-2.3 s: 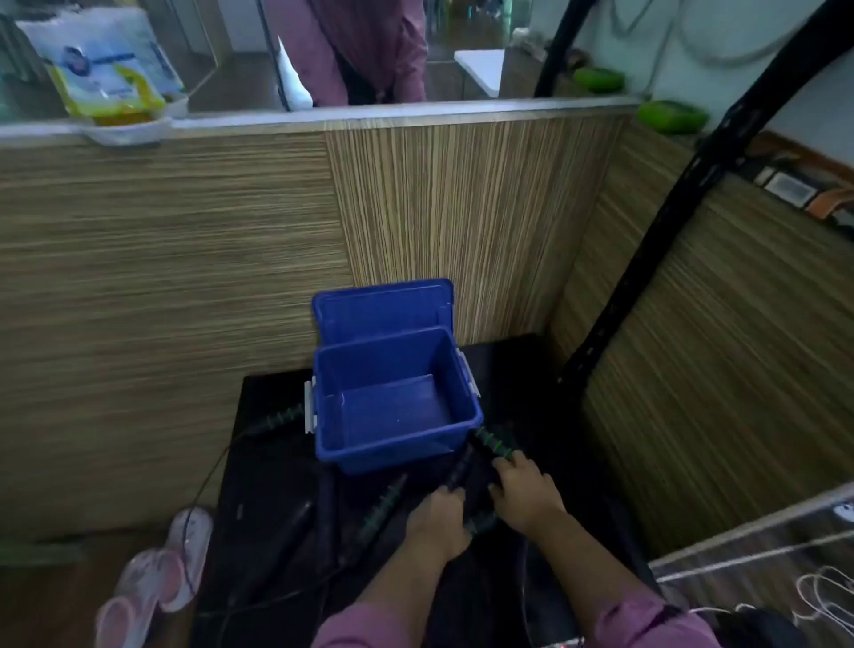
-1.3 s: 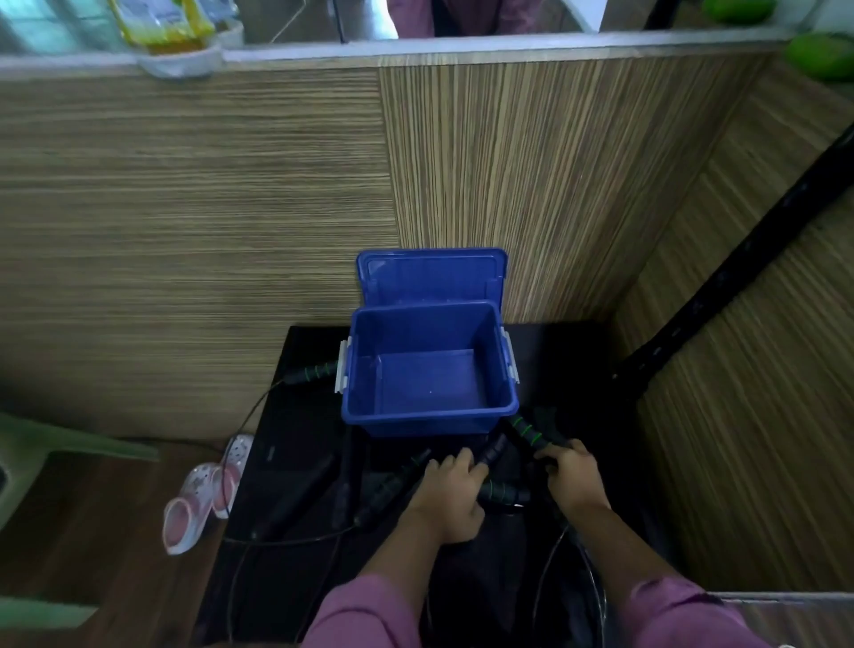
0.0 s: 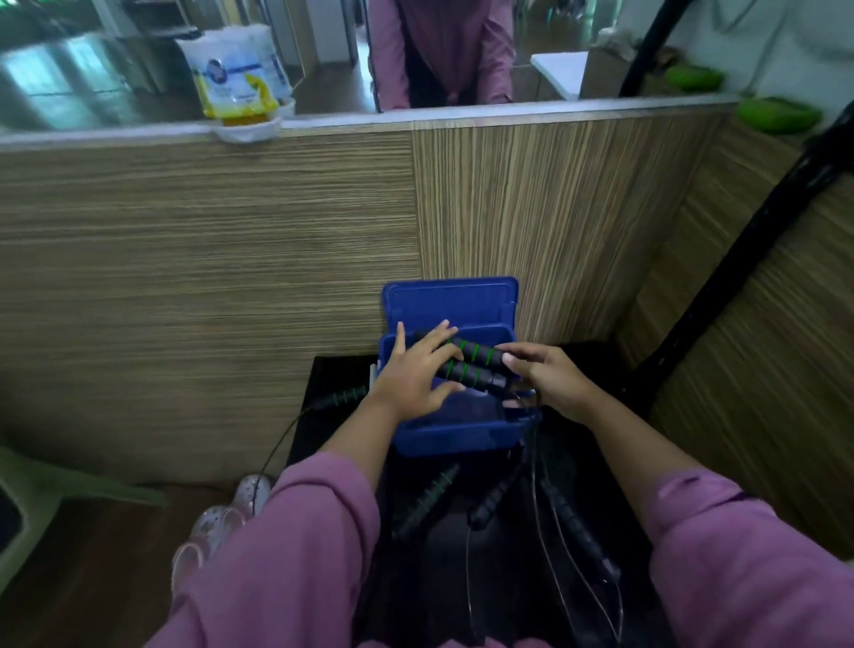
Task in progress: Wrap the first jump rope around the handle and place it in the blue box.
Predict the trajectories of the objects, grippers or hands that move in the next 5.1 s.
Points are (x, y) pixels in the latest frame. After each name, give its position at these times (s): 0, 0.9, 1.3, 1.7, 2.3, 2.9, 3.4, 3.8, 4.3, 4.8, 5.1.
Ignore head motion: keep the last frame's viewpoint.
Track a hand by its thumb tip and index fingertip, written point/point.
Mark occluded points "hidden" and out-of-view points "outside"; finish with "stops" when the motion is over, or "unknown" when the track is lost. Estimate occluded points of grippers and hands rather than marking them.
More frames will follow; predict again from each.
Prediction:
jump rope with green-striped black handles: (471, 365) (444, 359) (441, 348) (431, 310) (340, 221) (321, 235) (349, 265) (389, 309) (433, 325) (403, 267) (348, 252)
left hand: (462, 384)/(460, 357) (445, 376)/(421, 337) (441, 368)/(427, 319) (438, 339)/(457, 311) (350, 228)/(368, 226) (332, 243)/(351, 237) (362, 294)/(377, 275) (393, 327)/(404, 288) (414, 323)/(424, 291) (376, 263)/(380, 237) (330, 251)/(318, 228)
right hand: (502, 358)/(491, 353) (478, 376)/(482, 342) (506, 343)/(488, 320) (484, 287)/(481, 285) (396, 307)/(391, 325) (389, 351)/(398, 376) (430, 342)/(451, 352) (438, 297)/(442, 310) (437, 291)/(437, 304) (420, 291)/(410, 318) (392, 340)/(396, 356)

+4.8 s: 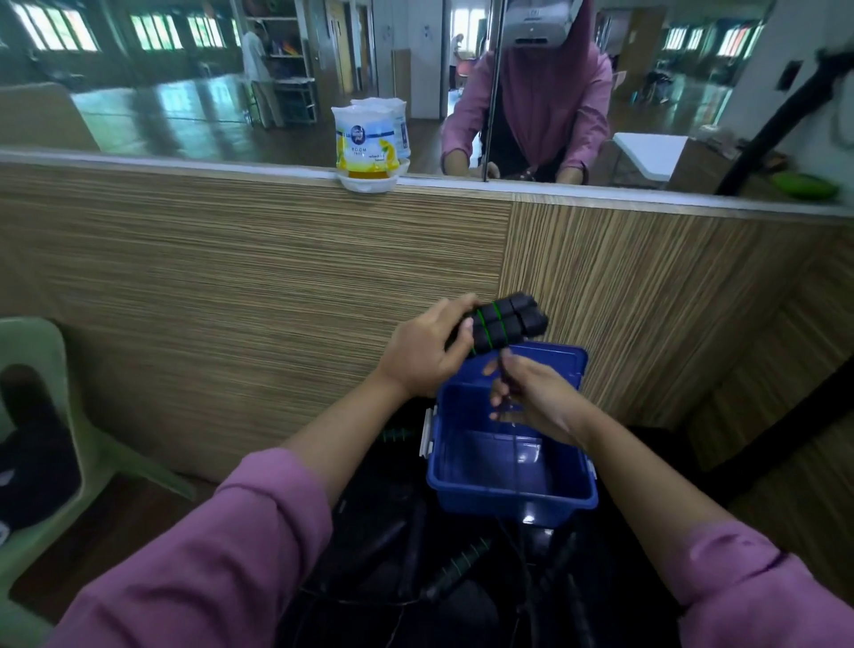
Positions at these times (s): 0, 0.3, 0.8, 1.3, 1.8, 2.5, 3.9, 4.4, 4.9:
jump rope with green-striped black handles: (491, 327) (441, 304) (432, 329) (496, 417) (496, 358) (422, 307) (476, 334) (431, 329) (477, 387)
left hand: (470, 321)/(475, 296) (424, 300)/(415, 277) (418, 320)/(406, 296) (481, 404)/(478, 381) (485, 353)/(481, 322) (414, 303)/(395, 287) (485, 341)/(469, 309) (437, 321)/(418, 304) (480, 387)/(487, 355)
right hand: (501, 352)/(487, 376) (466, 394)/(467, 411) (461, 375)/(469, 390) (507, 361)/(506, 372) (513, 367)/(504, 379) (452, 424)/(462, 445) (498, 373)/(476, 392) (473, 415)/(468, 429) (527, 344)/(534, 360)

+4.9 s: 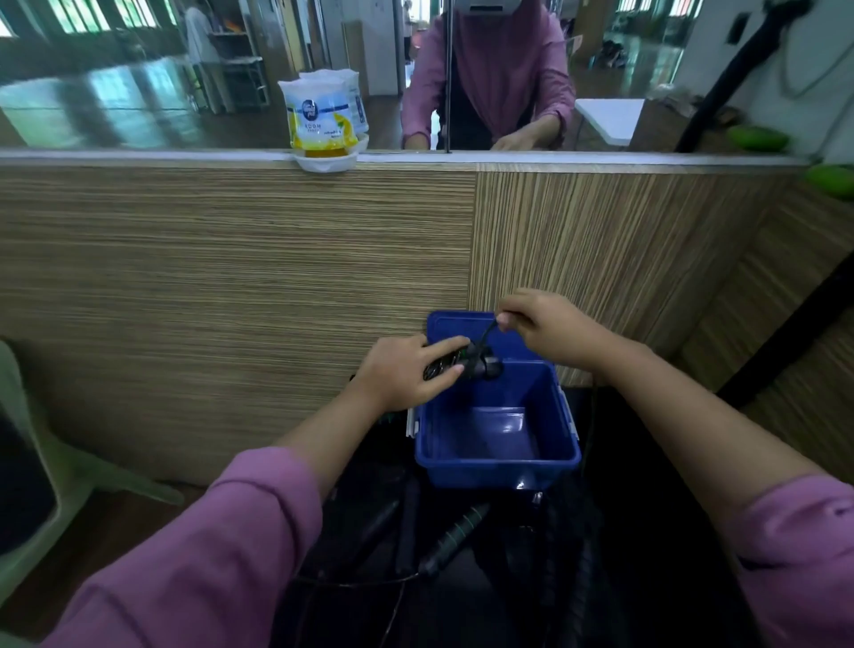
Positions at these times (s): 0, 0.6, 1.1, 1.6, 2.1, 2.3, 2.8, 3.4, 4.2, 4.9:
jump rope with green-striped black handles: (456, 362) (470, 356) (435, 307) (434, 313) (467, 369) (476, 384) (458, 335) (449, 318) (453, 372) (489, 441)
left hand: (459, 361)/(464, 330) (480, 364)/(481, 321) (448, 308)/(428, 282) (442, 313)/(423, 278) (472, 376)/(477, 332) (481, 392)/(491, 346) (475, 347)/(464, 301) (466, 321)/(438, 286) (461, 372)/(451, 337) (489, 434)/(487, 384)
right hand: (502, 315)/(510, 330) (509, 339)/(500, 351) (490, 361)/(493, 366) (471, 394)/(474, 417) (508, 330)/(509, 350) (512, 347)/(505, 357) (506, 342)/(486, 344) (471, 399)/(462, 394) (483, 374)/(486, 398) (492, 379)/(515, 390)

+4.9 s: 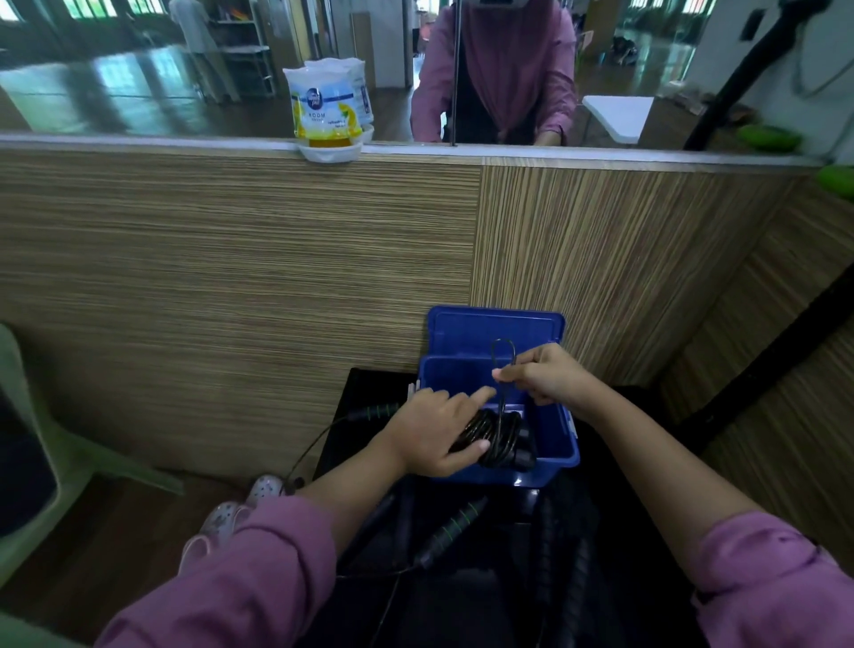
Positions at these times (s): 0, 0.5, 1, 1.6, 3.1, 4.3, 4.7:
jump rope with green-striped black handles: (487, 437) (498, 448) (496, 445) (477, 420) (463, 371) (471, 365) (468, 349)
left hand: (487, 430)/(487, 380) (509, 455)/(514, 408) (502, 449)/(512, 402) (471, 434)/(480, 382) (456, 380)/(456, 336) (474, 361)/(458, 345) (460, 344)/(442, 347)
right hand: (491, 375)/(515, 387) (486, 390)/(506, 392) (516, 418)/(509, 411) (504, 368)/(505, 372) (501, 354)/(495, 359) (511, 367)/(504, 359) (497, 349)/(486, 353)

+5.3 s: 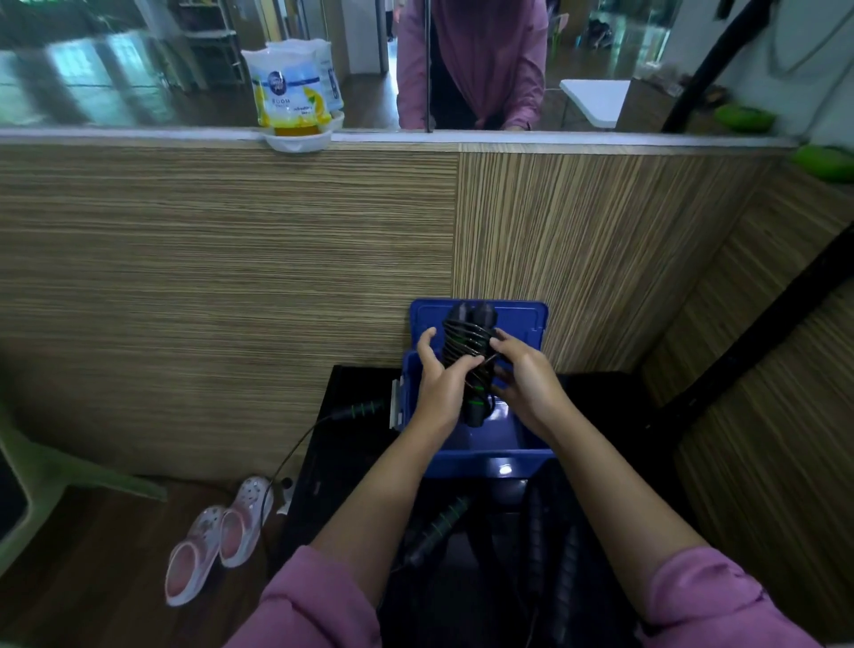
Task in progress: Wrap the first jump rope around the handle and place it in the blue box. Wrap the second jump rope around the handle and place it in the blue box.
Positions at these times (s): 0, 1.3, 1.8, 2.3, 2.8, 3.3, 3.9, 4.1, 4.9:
jump rope with green-striped black handles: (470, 358) (444, 379) (449, 386) (451, 390) (437, 414) (439, 426) (442, 419) (450, 419) (450, 419)
left hand: (481, 356)/(449, 328) (463, 359)/(444, 359) (465, 372)/(451, 372) (438, 359)/(432, 360) (418, 391)/(399, 367) (418, 393)/(397, 367) (418, 398)/(405, 370) (440, 403)/(426, 373) (529, 511)/(538, 471)
right hand: (491, 343)/(485, 329) (455, 393)/(458, 364) (452, 401)/(469, 372) (459, 404)/(455, 382) (442, 423)/(438, 416) (439, 428)/(441, 427) (448, 425)/(467, 388) (468, 422)/(479, 394) (559, 492)/(562, 445)

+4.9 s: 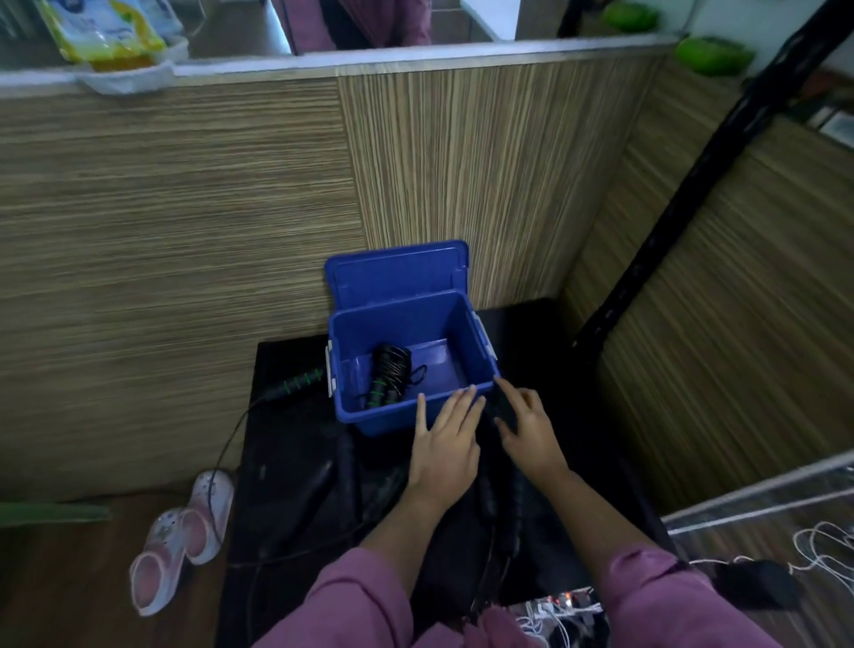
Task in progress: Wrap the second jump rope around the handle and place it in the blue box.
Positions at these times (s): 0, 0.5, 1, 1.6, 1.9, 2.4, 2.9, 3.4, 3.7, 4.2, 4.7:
jump rope with gray-striped black handles: (502, 501) (502, 501) (484, 461) (493, 488) (490, 494) (489, 492) (489, 496) (486, 416) (460, 352) (348, 253) (363, 274)
left hand: (473, 445)/(477, 406) (499, 477)/(492, 442) (488, 495)/(485, 454) (475, 506)/(493, 447) (490, 504)/(475, 449) (490, 514)/(464, 460) (484, 525)/(468, 469) (495, 450)/(511, 422) (468, 381)/(479, 365) (369, 257)/(377, 245) (376, 266)/(382, 252)
right hand: (499, 421)/(497, 377) (505, 473)/(517, 438) (495, 465)/(506, 455) (509, 471)/(506, 450) (504, 492)/(502, 474) (538, 499)/(525, 487) (531, 489)/(512, 473) (526, 404)/(522, 401) (500, 328)/(498, 325) (393, 307)/(391, 328) (386, 342)/(384, 361)

